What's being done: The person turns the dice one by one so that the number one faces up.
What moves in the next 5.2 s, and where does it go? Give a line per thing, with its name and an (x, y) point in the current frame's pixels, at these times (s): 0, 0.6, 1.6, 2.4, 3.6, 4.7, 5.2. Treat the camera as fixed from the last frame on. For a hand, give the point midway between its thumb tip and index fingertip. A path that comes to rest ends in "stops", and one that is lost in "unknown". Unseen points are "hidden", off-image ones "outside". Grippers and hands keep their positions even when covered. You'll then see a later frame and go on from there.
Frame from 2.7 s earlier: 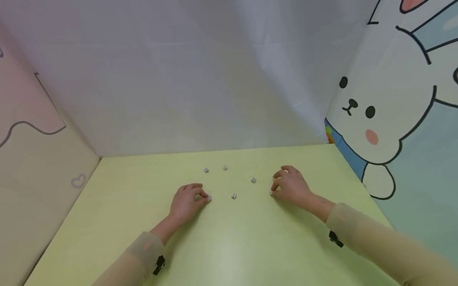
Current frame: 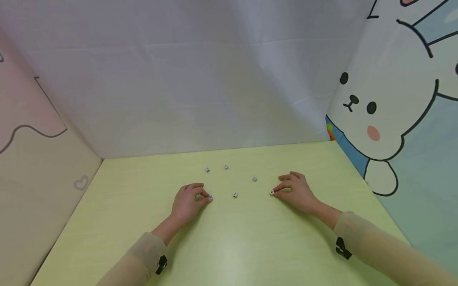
small white die: (273, 192) (273, 193) (276, 188) (279, 161) (264, 163) stops
right hand: (274, 194) (275, 194) (277, 189) (280, 162) (265, 164) stops

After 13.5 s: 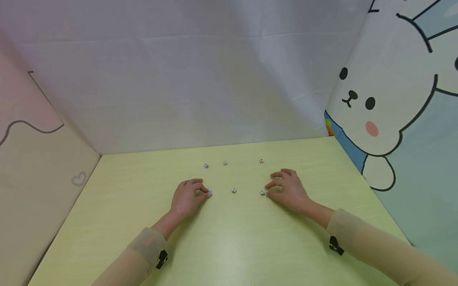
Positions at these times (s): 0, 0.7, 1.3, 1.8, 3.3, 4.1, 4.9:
small white die: (263, 192) (263, 192) (262, 192) (262, 193) (262, 181) (260, 190) (258, 191)

